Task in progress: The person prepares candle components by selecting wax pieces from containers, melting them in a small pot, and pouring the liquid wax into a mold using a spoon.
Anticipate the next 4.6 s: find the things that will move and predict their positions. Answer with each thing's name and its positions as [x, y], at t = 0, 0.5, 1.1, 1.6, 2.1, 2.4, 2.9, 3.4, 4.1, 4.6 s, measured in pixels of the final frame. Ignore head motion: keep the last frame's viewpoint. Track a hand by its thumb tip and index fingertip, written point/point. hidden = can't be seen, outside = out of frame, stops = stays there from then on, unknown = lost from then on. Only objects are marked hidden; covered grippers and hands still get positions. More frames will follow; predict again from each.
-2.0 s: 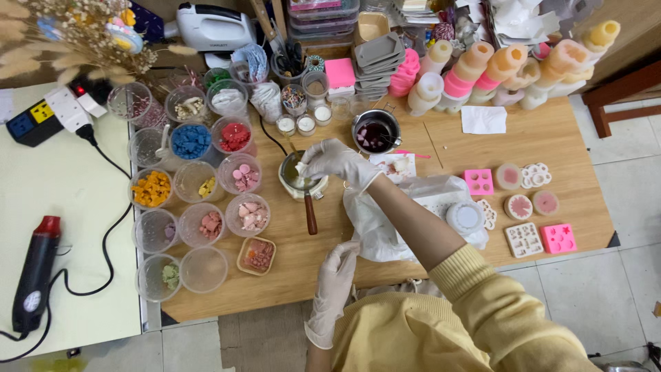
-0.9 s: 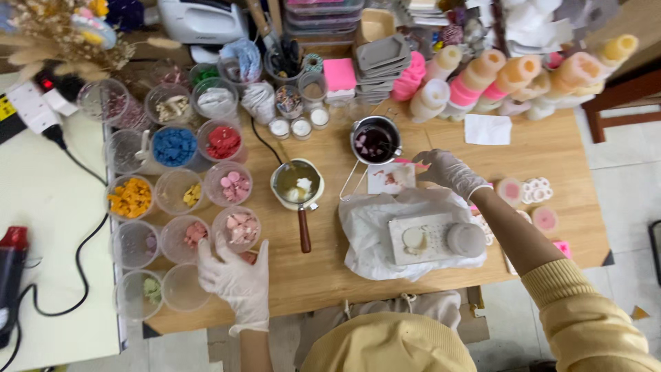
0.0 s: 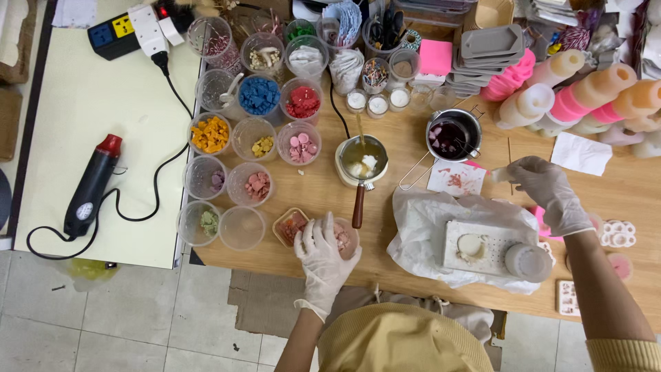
clear cup of pale pink wax chunks: [342, 241] [326, 250] [326, 250] [326, 250] [332, 248] [322, 219] [304, 196] stops
white wax chunk: [501, 175] [514, 199] [592, 270] [605, 290] [582, 271] [581, 274] [585, 279] [590, 285] [607, 291] [555, 265]
left hand: [361, 246]/[328, 211] [308, 181]/[310, 181] [299, 189]/[300, 185] [363, 186]/[346, 172] [336, 273]/[339, 217] [333, 240]/[314, 195] [319, 217]/[297, 170] [378, 243]/[374, 232] [368, 247]/[362, 247] [391, 179]/[385, 168]
right hand: [511, 169]/[510, 169] [534, 196]/[527, 194] [623, 271]/[610, 265] [638, 293]/[623, 285] [607, 270]/[596, 265] [609, 272]/[597, 267] [611, 278]/[599, 271] [618, 286]/[604, 278] [638, 295]/[617, 286] [582, 270]/[568, 259]

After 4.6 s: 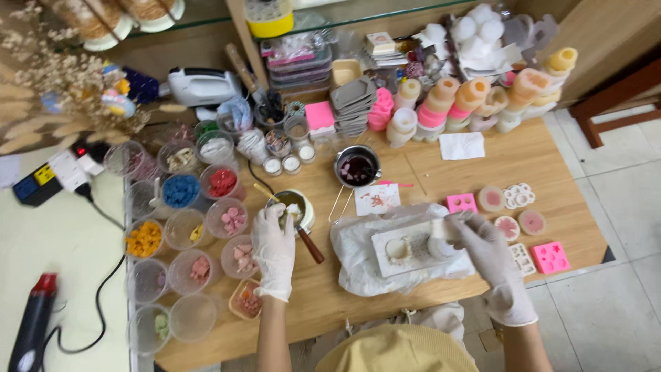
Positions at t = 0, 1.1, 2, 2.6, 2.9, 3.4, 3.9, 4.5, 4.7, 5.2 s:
white wax chunk: [440, 228] [252, 282] [286, 268] [294, 275] [294, 275] [295, 275] [290, 268] [283, 269] [281, 272] [273, 266]
left hand: [290, 215]/[282, 208] [234, 276]/[248, 261] [270, 261]/[283, 250] [278, 272]/[290, 263] [279, 273]/[289, 264] [280, 274]/[290, 265] [274, 269]/[284, 257] [267, 270]/[278, 258] [265, 272]/[276, 259] [270, 271]/[270, 258]
right hand: [455, 223]/[447, 220] [424, 183]/[427, 181] [303, 198]/[298, 190] [382, 150]/[364, 142] [378, 145]/[366, 140] [368, 136]/[369, 137] [363, 136]/[363, 138] [363, 144]/[365, 138] [364, 146]/[367, 140] [308, 194]/[302, 191]

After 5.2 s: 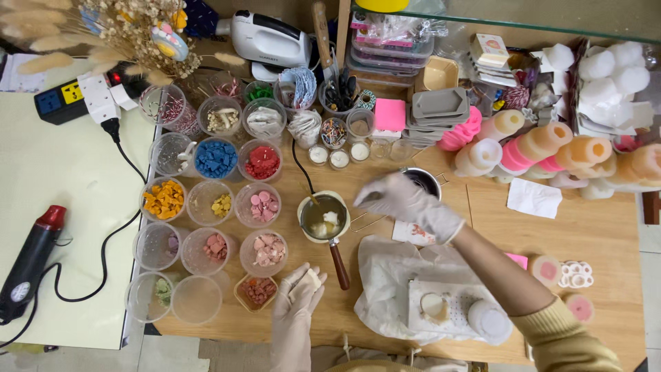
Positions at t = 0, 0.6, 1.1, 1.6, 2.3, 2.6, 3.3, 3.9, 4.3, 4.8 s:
white wax chunk: [310, 281] [300, 306] [340, 319] hidden hidden hidden [290, 238] [286, 252] [308, 233] [326, 193]
round white wax shell: [434, 307] [434, 307] [434, 307] [434, 307] [449, 297] [440, 270] [322, 213] [326, 208] [327, 214] [327, 214]
left hand: [307, 287]/[308, 269] [297, 320]/[300, 297] [343, 328]/[344, 311] [422, 310]/[400, 306] [391, 292]/[389, 290] [334, 217]/[330, 216] [279, 243]/[283, 232] [286, 271]/[283, 251] [307, 245]/[303, 228] [293, 254]/[288, 239]
right hand: [367, 210]/[361, 205] [430, 289]/[422, 264] [451, 298]/[448, 292] [455, 310]/[455, 301] [459, 319]/[458, 301] [451, 288]/[450, 273] [331, 223]/[327, 212] [336, 201]/[326, 190] [315, 250]/[311, 233] [323, 203]/[325, 196]

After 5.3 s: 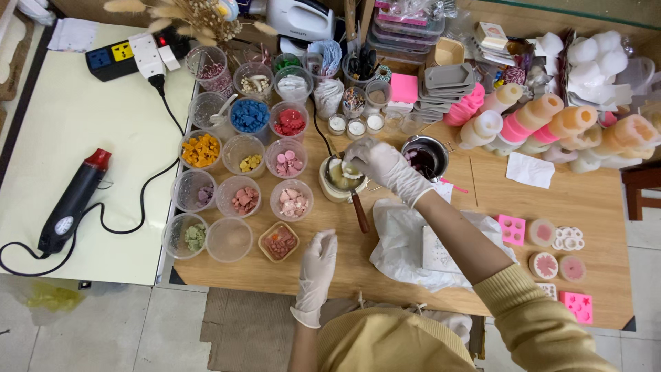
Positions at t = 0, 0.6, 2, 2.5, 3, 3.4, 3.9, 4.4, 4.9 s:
long gold spoon: [332, 152] [332, 152] [345, 152] [355, 158] [353, 162] [354, 163] [347, 155] [350, 155] [368, 156]
left hand: [334, 238]/[334, 234] [340, 250]/[342, 243] [347, 205]/[360, 209] [342, 207]/[354, 211] [341, 205]/[352, 211] [341, 204]/[352, 210] [340, 204]/[350, 210] [340, 204]/[351, 212] [341, 202]/[347, 220]
right hand: [352, 167]/[348, 159] [514, 246]/[517, 237] [343, 145]/[347, 142] [367, 155]/[364, 150] [368, 162]/[365, 158] [370, 162]/[367, 159] [352, 147]/[351, 146] [361, 145]/[361, 145] [386, 151]/[383, 150]

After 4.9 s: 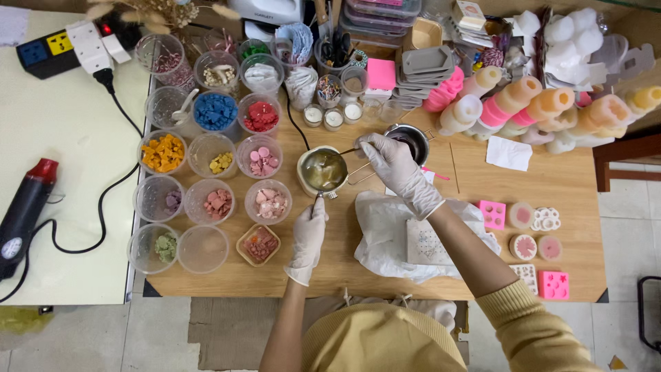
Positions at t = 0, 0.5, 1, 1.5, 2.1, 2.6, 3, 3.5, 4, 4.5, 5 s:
small steel saucepan with wooden handle: [324, 170] [364, 182] [456, 217] [492, 231] [495, 230] [499, 231] [501, 234] [493, 233] [485, 232] [485, 233] [490, 234]
long gold spoon: [344, 153] [400, 171] [504, 224] [536, 230] [549, 232] [555, 250] [545, 253] [549, 260] [551, 277] [556, 285] [527, 256]
left hand: [320, 200]/[328, 218] [348, 217]/[345, 237] [427, 248]/[415, 266] [464, 255]/[450, 271] [466, 252]/[450, 267] [468, 253]/[454, 269] [471, 258]/[454, 273] [464, 255]/[449, 269] stops
right hand: [363, 147]/[361, 146] [428, 169]/[421, 165] [541, 223]/[523, 223] [577, 236]/[559, 233] [593, 237]/[573, 234] [597, 247]/[577, 249] [595, 252]/[577, 253] [607, 262]/[588, 262] [600, 289]/[584, 287] [590, 304]/[580, 303] [575, 266]/[560, 264]

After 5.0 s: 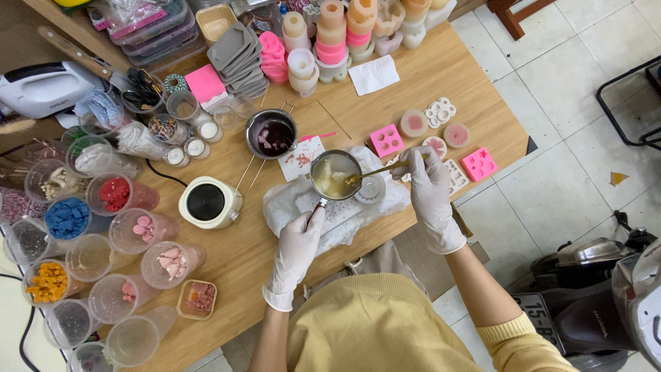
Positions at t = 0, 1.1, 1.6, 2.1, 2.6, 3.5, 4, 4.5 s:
long gold spoon: [377, 172] [401, 177] [398, 191] [381, 172] [377, 173] [403, 187] [388, 180] [372, 179]
right hand: [414, 154]/[406, 159] [442, 160]/[432, 165] [429, 196]/[427, 198] [421, 159]/[412, 163] [413, 154]/[404, 161] [439, 191]/[434, 191] [431, 168]/[422, 172] [408, 160]/[399, 168]

